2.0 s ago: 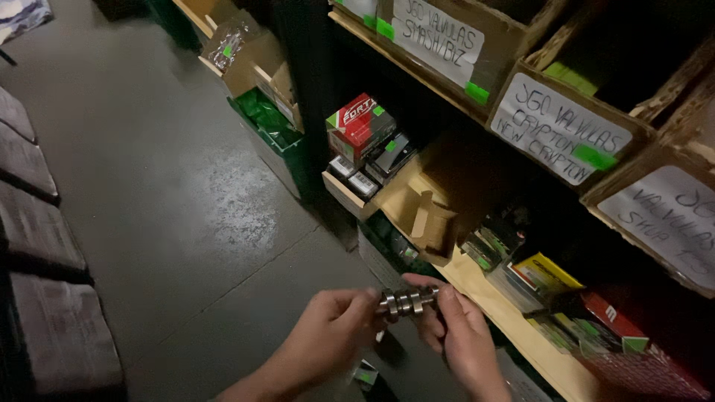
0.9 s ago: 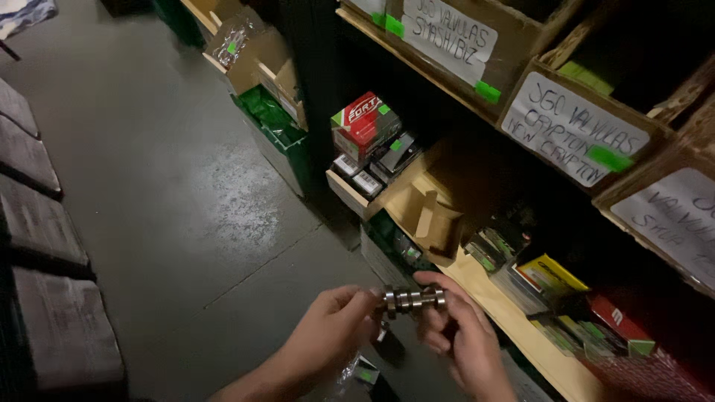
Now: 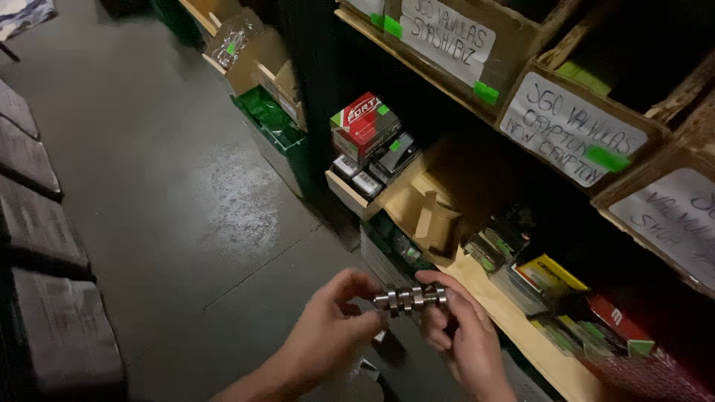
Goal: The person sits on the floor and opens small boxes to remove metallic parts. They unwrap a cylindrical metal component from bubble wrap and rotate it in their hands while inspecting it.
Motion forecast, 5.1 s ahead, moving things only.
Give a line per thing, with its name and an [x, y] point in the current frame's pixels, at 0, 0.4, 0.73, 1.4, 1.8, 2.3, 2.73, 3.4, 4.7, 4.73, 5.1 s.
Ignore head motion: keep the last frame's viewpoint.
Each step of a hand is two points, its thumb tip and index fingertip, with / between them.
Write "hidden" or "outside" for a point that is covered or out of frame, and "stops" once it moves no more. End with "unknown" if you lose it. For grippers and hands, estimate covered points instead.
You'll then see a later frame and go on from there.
metal camshaft: [410, 298] [410, 300] [408, 299] [389, 318] [385, 321] [386, 323] [389, 320] [411, 306] [417, 320] stops
clear bubble wrap bag: [357, 382] [356, 380] [350, 372] [342, 372] [341, 371] [340, 371] [341, 372] hidden hidden hidden hidden
left hand: [387, 322]/[380, 305] [385, 317]/[384, 301] [373, 293]/[386, 309] [374, 288]/[379, 323] [372, 286]/[366, 325] [369, 287]/[374, 321] [370, 288]/[376, 323] [400, 322]/[397, 313] [395, 317]/[382, 330] [399, 321]/[382, 328] [396, 353]/[399, 318]
right hand: [449, 293]/[419, 279] [447, 294]/[419, 281] [445, 303]/[415, 281] [390, 354]/[394, 308] [378, 352]/[388, 316] [377, 355]/[388, 317] [384, 354]/[398, 312] [435, 291]/[431, 328] [443, 298]/[423, 320] [445, 298]/[421, 318] [447, 298]/[421, 312]

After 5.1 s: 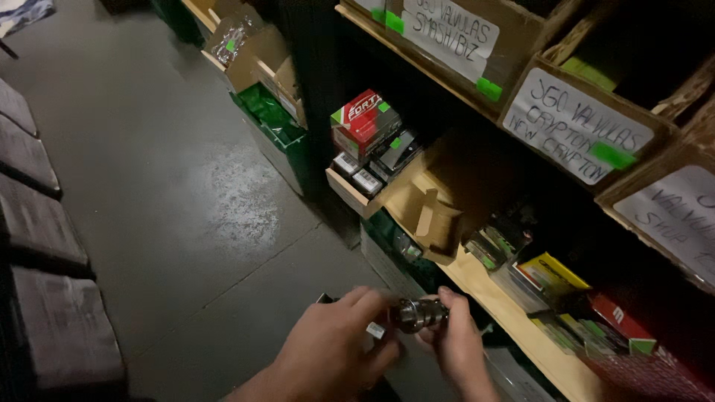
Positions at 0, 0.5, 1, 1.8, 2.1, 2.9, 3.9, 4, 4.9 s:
left hand: [396, 351]/[399, 316] [399, 335]/[383, 338] [405, 328]/[377, 350] [398, 343]/[390, 326] [402, 332]/[377, 336] [399, 318]/[378, 349] [403, 337]/[386, 323] [397, 320]/[379, 341] [390, 316]/[390, 349]

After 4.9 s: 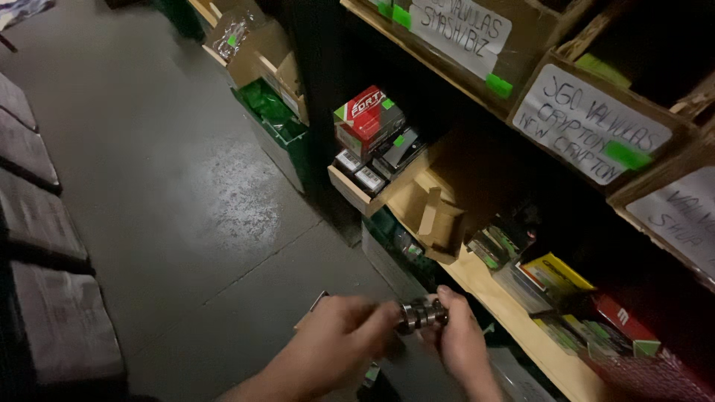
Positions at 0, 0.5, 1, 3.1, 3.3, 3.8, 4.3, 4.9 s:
metal camshaft: [418, 315] [420, 315] [416, 316] [448, 363] [448, 366] [452, 361] [447, 339] [440, 360]
left hand: [396, 316]/[395, 350] [398, 301]/[397, 343] [405, 337]/[397, 291] [433, 396]/[447, 337] [438, 392]/[451, 339] [437, 385]/[449, 335] [426, 374]/[432, 331] [419, 375]/[429, 334]
right hand: [449, 295]/[420, 312] [450, 294]/[427, 309] [449, 294]/[431, 307] [463, 323]/[454, 334] [457, 321]/[447, 344] [461, 321]/[453, 340] [491, 316]/[463, 342] [466, 359]/[461, 353]

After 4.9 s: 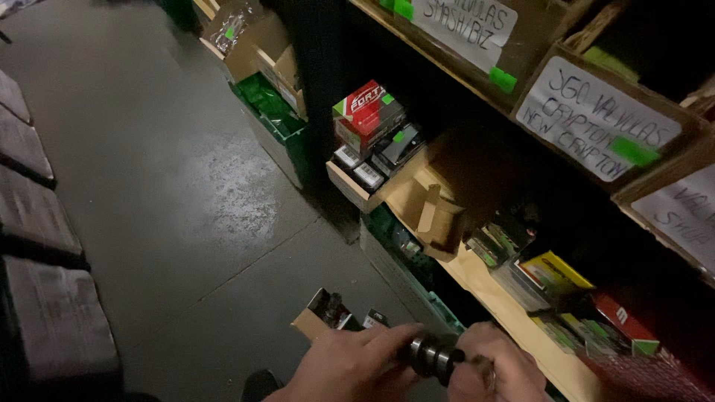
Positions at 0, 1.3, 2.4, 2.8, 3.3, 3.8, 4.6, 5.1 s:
metal camshaft: [438, 360] [400, 355] [429, 338] [404, 339] [396, 344] [445, 294] [440, 291] [434, 297]
clear bubble wrap bag: hidden hidden hidden hidden hidden [349, 346] [399, 283] [390, 262]
left hand: [416, 375]/[426, 334] [416, 355]/[419, 340] [403, 343]/[404, 321] [391, 351]/[403, 326] [398, 351]/[403, 331] [360, 269]/[362, 273] [392, 301]/[386, 298] [390, 300]/[367, 271]
right hand: [464, 359]/[459, 353] [409, 376]/[402, 325] [393, 341]/[411, 313] [416, 356]/[407, 318] [421, 349]/[402, 317] [417, 303]/[416, 305] [419, 299]/[429, 318] [423, 289]/[421, 316]

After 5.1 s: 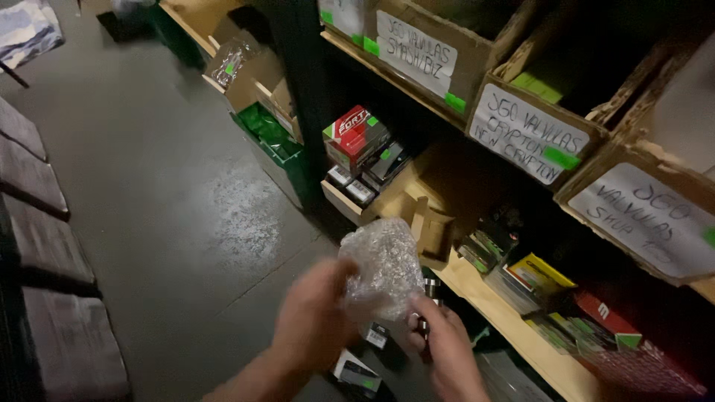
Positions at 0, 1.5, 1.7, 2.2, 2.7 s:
metal camshaft: [427, 304] [378, 320] [372, 325] [378, 318] [368, 332]
clear bubble wrap bag: [381, 271] [360, 314] [365, 297] [331, 281] [333, 285]
left hand: [380, 306]/[358, 280] [361, 304]/[354, 317] [370, 311]/[370, 318] [368, 305]/[368, 308] [360, 312]/[360, 317]
right hand: [416, 296]/[415, 322] [369, 326]/[377, 318] [375, 334]/[367, 324] [374, 326]/[364, 312] [365, 331]/[359, 310]

